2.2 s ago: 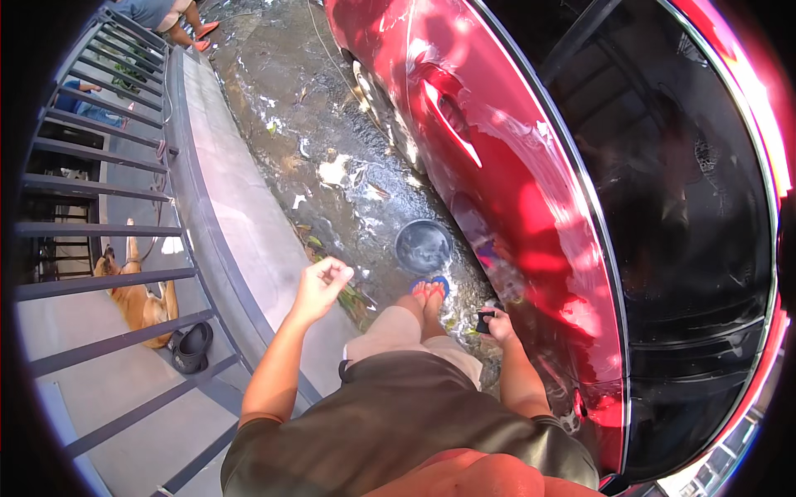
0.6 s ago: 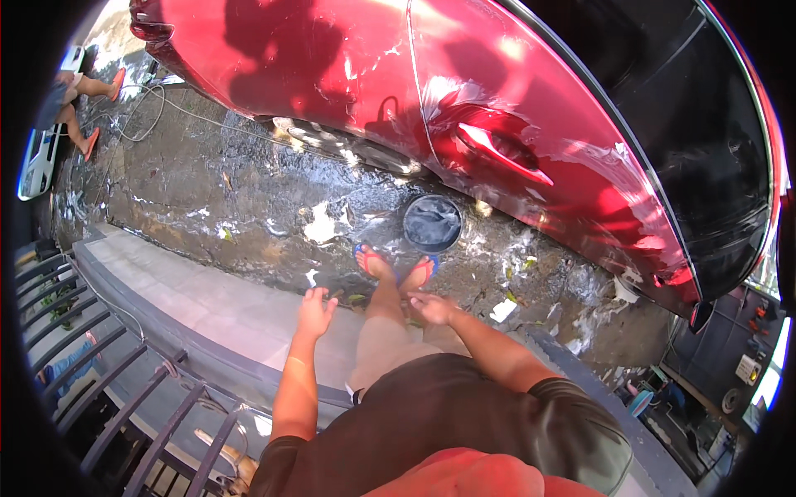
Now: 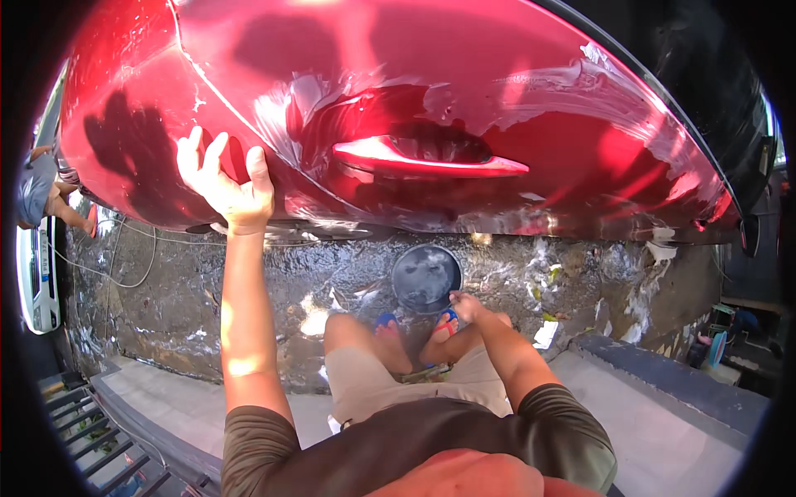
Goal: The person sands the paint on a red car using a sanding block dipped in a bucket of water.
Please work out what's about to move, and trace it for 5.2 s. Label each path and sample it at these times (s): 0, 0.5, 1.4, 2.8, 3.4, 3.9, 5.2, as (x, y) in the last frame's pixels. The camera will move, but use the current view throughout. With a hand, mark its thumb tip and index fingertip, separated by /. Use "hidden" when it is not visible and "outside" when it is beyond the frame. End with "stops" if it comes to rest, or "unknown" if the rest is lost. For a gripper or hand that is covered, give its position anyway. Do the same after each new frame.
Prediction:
sanding block with black and yellow sandpaper: (453, 299) (420, 278) (421, 95) (316, 79) (500, 105) (393, 104) (436, 110)
right hand: (450, 298)/(452, 296) (419, 279)/(421, 269) (405, 100)/(417, 77) (318, 92)/(316, 72) (468, 108)/(496, 92) (381, 101)/(385, 97) (410, 112)/(426, 103)

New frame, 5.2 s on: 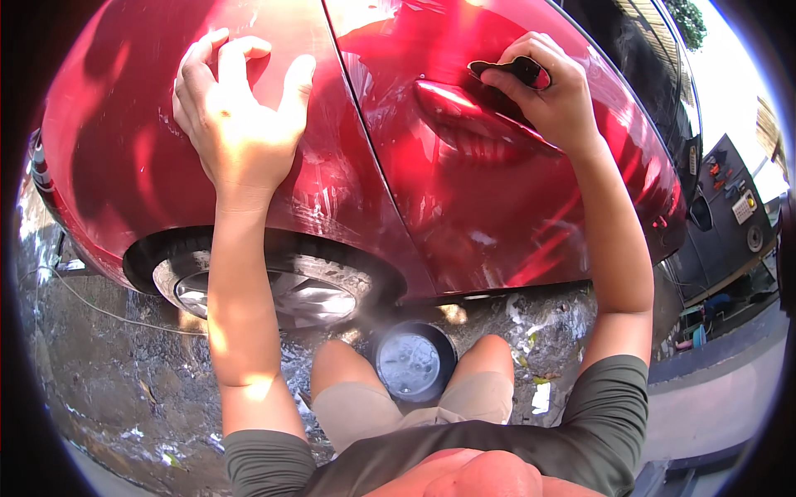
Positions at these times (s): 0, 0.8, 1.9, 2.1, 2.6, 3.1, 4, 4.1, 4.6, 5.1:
sanding block with black and yellow sandpaper: (514, 72) (403, 68) (390, 72) outside (411, 208) (411, 354) (444, 361) (446, 358) hidden hidden
left hand: (306, 65)/(264, 50) (300, 69)/(263, 53) (303, 65)/(268, 52) (304, 64)/(271, 52) (291, 58)/(258, 54) (274, 63)/(242, 50) (507, 165)/(523, 130) (537, 159)/(535, 128) (532, 128)/(513, 100) (524, 126)/(499, 95)
right hand: (484, 78)/(504, 66) (399, 72)/(411, 59) (391, 72)/(390, 64) (384, 5)/outside (400, 194)/(402, 171) (413, 365)/(413, 344) (444, 379)/(447, 357) (439, 376)/(440, 354) (415, 363)/(409, 364) (447, 352)/(438, 352)

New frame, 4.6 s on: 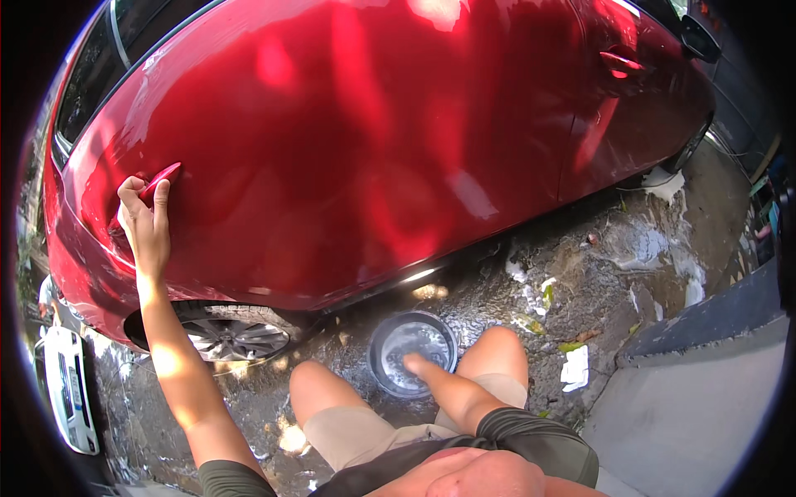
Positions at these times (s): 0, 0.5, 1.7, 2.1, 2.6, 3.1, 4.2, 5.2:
sanding block with black and yellow sandpaper: hidden hidden (285, 76) (262, 96) (269, 19) outside outside outside
right hand: (400, 360)/(401, 360) (411, 345)/(407, 346) (311, 74)/(330, 18) (285, 107)/(291, 51) (276, 24)/outside outside outside outside

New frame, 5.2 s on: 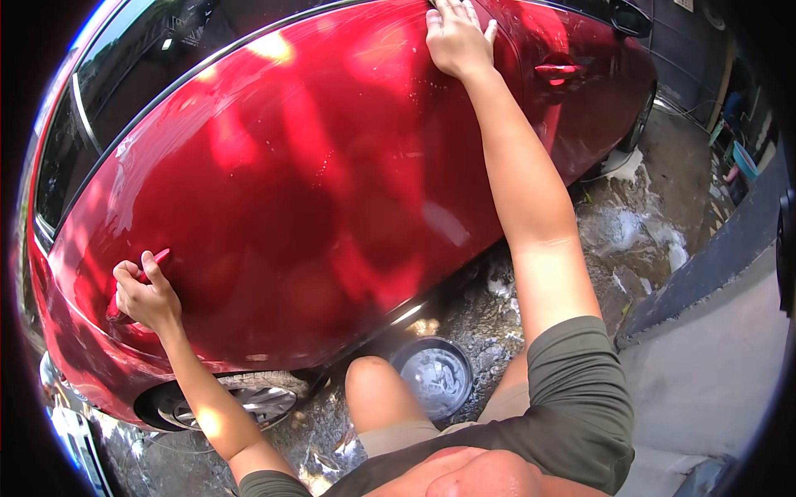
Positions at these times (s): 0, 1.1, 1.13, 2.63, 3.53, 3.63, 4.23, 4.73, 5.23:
sanding block with black and yellow sandpaper: (437, 5) (451, 9) (423, 23) hidden (438, 54) (428, 16) (445, 10) (474, 37) (305, 64)
dark round bucket: (432, 378) (432, 378) (432, 378) (466, 352) (476, 321) stops
left hand: (145, 251)/(136, 272) (145, 247)/(138, 270) (144, 250)/(136, 272) (151, 251)/(133, 272) (129, 269)/(126, 287) (128, 270)/(127, 289) (128, 264)/(126, 286) (132, 260)/(128, 281) (136, 267)/(133, 287)
right hand: (432, 17)/outside (440, 28)/(455, 4) (423, 49)/(433, 19) (473, 331)/(473, 332) (444, 83)/(438, 43) (440, 57)/(434, 19) (458, 51)/(455, 14) (480, 64)/(475, 28) (361, 79)/(339, 41)

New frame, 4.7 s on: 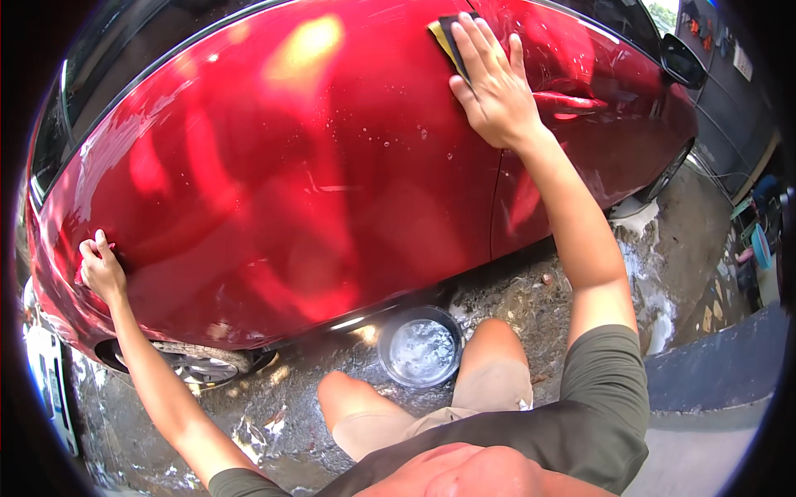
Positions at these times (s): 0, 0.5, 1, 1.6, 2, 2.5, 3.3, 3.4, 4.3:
sanding block with black and yellow sandpaper: (453, 41) (229, 75) (373, 12) (242, 73) (230, 84) (428, 3) (423, 54) (440, 50) (220, 96)
right hand: (455, 78)/(457, 29) (287, 91)/(271, 44) (352, 55)/(354, 7) (311, 69)/(328, 14) (280, 95)/(286, 47) (370, 37)/outside (421, 85)/(432, 34) (434, 91)/(442, 40) (282, 85)/(295, 28)

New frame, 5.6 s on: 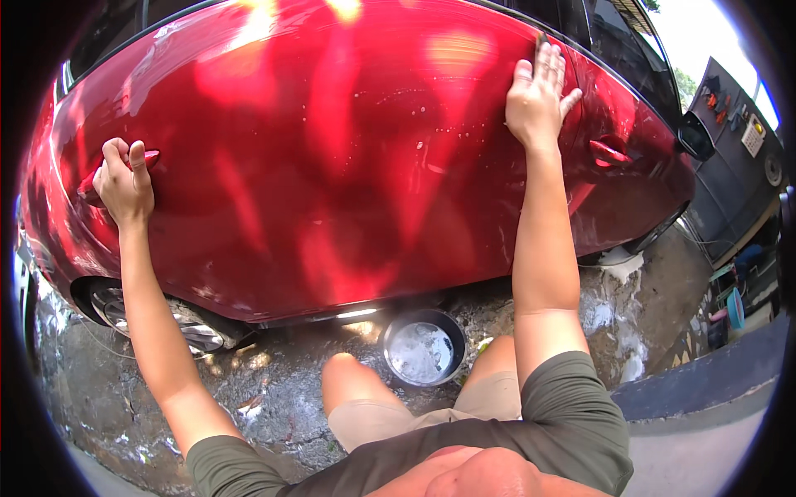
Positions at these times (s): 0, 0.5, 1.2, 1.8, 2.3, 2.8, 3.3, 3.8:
sanding block with black and yellow sandpaper: (542, 47) (444, 51) (536, 116) (546, 146) (542, 92) (525, 102) (555, 69) (547, 46)
left hand: (134, 144)/(122, 154) (142, 145)/(131, 151) (127, 148)/(119, 162) (122, 151)/(115, 160) (120, 149)/(113, 159) (117, 150)/(112, 160) (122, 150)/(117, 157) (124, 155)/(118, 159)
right hand: (491, 57)/(521, 33) (462, 86)/(497, 56) (522, 137)/(547, 101) (531, 161)/(554, 126) (520, 135)/(545, 96) (495, 149)/(514, 109) (486, 110)/(507, 73) (486, 85)/(505, 51)

